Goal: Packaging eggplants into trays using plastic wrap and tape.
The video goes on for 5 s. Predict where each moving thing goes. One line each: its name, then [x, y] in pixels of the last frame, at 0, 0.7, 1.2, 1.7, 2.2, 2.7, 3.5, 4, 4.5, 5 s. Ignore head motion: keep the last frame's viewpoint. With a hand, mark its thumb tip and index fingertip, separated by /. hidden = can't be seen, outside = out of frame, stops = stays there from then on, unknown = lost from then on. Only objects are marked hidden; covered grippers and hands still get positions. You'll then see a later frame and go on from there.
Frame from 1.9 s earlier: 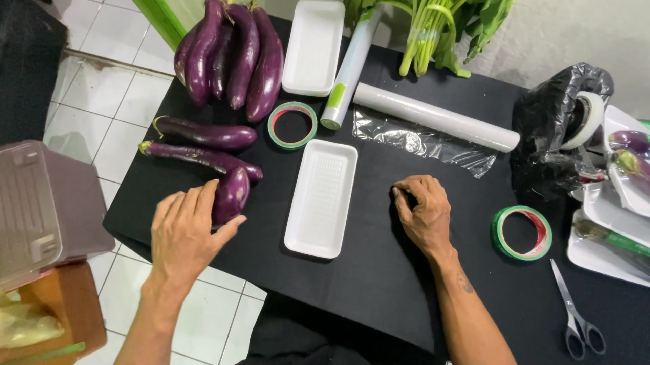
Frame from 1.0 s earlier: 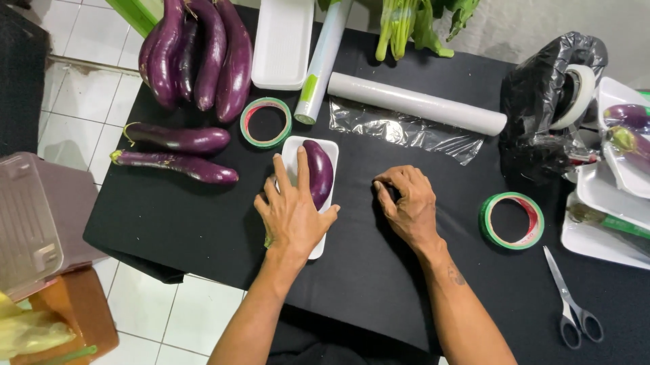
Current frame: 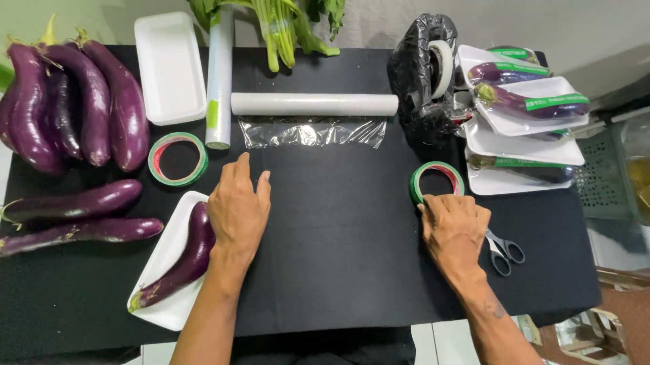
roll of clear plastic wrap: [314, 104] [314, 104] [315, 106] [330, 137] [319, 196] [328, 233] [331, 284] [333, 294] [330, 296] [322, 271]
left hand: [265, 175]/[246, 157] [249, 145]/[242, 146] [251, 134]/[249, 139] [235, 113]/[229, 96] [248, 222]/[248, 215] [260, 285]/[262, 279] [264, 327]/[269, 324] [262, 337]/[268, 333] [352, 364]/[364, 329] outside/[353, 329]
right hand: [423, 204]/[424, 204] [376, 138]/[380, 148] [385, 131]/[385, 139] [421, 103]/[431, 91] [409, 205]/[412, 196] [410, 265]/[413, 257] [413, 313]/[413, 307] [414, 320]/[415, 316] [420, 325]/[410, 314] [300, 268]/[320, 227]

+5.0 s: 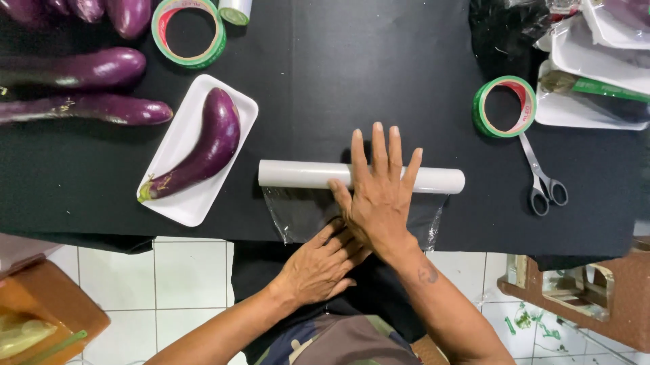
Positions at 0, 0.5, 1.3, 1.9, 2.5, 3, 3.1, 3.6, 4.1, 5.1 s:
roll of clear plastic wrap: [362, 176] [364, 126] [363, 113] [366, 52] [367, 49] outside outside outside outside outside
left hand: [352, 285]/[371, 245] [354, 284]/[379, 241] [380, 247]/[383, 214] [380, 253]/[410, 211] [379, 260]/[395, 211] [379, 261]/[405, 209] [375, 248]/[404, 210] [371, 235]/[402, 213] [376, 225]/[403, 210] [383, 244]/[396, 206]
right hand: [329, 176]/[357, 133] [345, 54]/[366, 24] [335, 131]/[365, 85] outside [327, 98]/[350, 49] outside outside [343, 14]/outside outside [444, 128]/[454, 106]

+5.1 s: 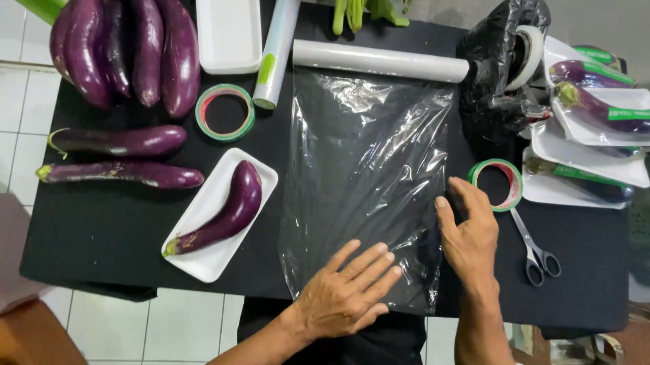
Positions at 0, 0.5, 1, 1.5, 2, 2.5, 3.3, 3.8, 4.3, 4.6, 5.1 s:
curved purple eggplant: [232, 216] [232, 216] [232, 216] [232, 216] [235, 209] [252, 214] [395, 199] [385, 195] [371, 199] stops
white foam tray: [220, 214] [220, 214] [220, 214] [220, 214] [227, 210] [245, 214] [386, 191] [382, 189] [369, 190] stops
roll of clear plastic wrap: [380, 62] [380, 62] [380, 62] [380, 62] [380, 62] [385, 62] [386, 55] [373, 47] [374, 46] [375, 49] [374, 53]
left hand: [388, 308]/[400, 271] [245, 246]/[201, 198] [242, 238]/[208, 211] [283, 284]/[273, 260] [246, 240]/[203, 190] [256, 249]/[223, 190] [345, 203]/[361, 182] [334, 225]/[337, 225] [320, 212]/[321, 211] [302, 226]/[307, 229] [291, 237]/[297, 247]
right hand: [442, 200]/[450, 181] [446, 273]/[445, 271] [430, 289]/[437, 300] [432, 289]/[432, 299] [425, 289]/[424, 290] [541, 276]/[530, 282] [594, 288]/[579, 291] [455, 228]/[452, 242] [441, 246]/[434, 255] [463, 273]/[452, 277] [432, 291]/[422, 301]

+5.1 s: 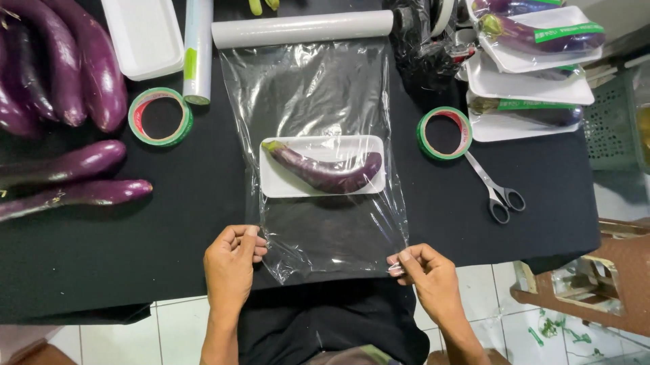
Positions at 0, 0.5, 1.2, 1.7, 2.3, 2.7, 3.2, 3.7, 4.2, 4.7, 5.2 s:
curved purple eggplant: [325, 174] [325, 174] [325, 174] [325, 174] [325, 174] [325, 174] [325, 174] [325, 174] [325, 174] [321, 161] [320, 160]
white foam tray: [323, 166] [323, 166] [323, 166] [323, 166] [323, 166] [323, 166] [323, 166] [323, 166] [323, 166] [319, 155] [318, 152]
left hand: [251, 227]/[261, 236] [242, 149]/[242, 142] [236, 136]/[238, 126] [249, 163]/[241, 149] [240, 187]/[239, 175] [238, 206]/[235, 189] [237, 209]/[232, 194] [251, 219]/[242, 201] [268, 215]/[264, 191] [277, 209]/[260, 180] [243, 225]/[230, 201]
right hand: [403, 250]/[396, 261] [396, 126]/[389, 133] [405, 118]/[401, 127] [397, 134]/[397, 146] [401, 156]/[397, 166] [406, 171]/[400, 180] [400, 202]/[403, 209] [409, 201]/[409, 222] [399, 189]/[390, 197] [395, 177]/[397, 196] [419, 197]/[414, 207]

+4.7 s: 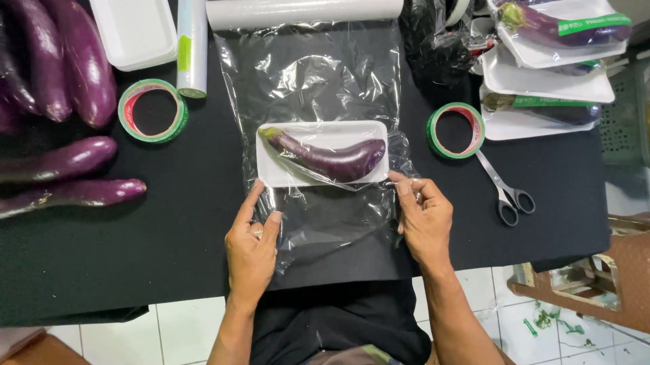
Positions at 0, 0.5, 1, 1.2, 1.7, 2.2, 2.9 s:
roll of clear plastic wrap: [305, 11] [304, 23] [298, 25] [296, 26] [291, 28] [292, 25] [305, 28]
left hand: [277, 213]/[259, 181] [241, 231]/[228, 205] [242, 231]/[230, 209] [243, 233]/[230, 209] [251, 180]/[236, 156] [252, 174]/[238, 151] [254, 188]/[236, 164]
right hand: [403, 181]/[404, 200] [427, 202]/[421, 211] [408, 214]/[406, 223] [406, 221]/[403, 230] [391, 169]/[388, 172] [391, 166]/[386, 167] [392, 173]/[392, 171]

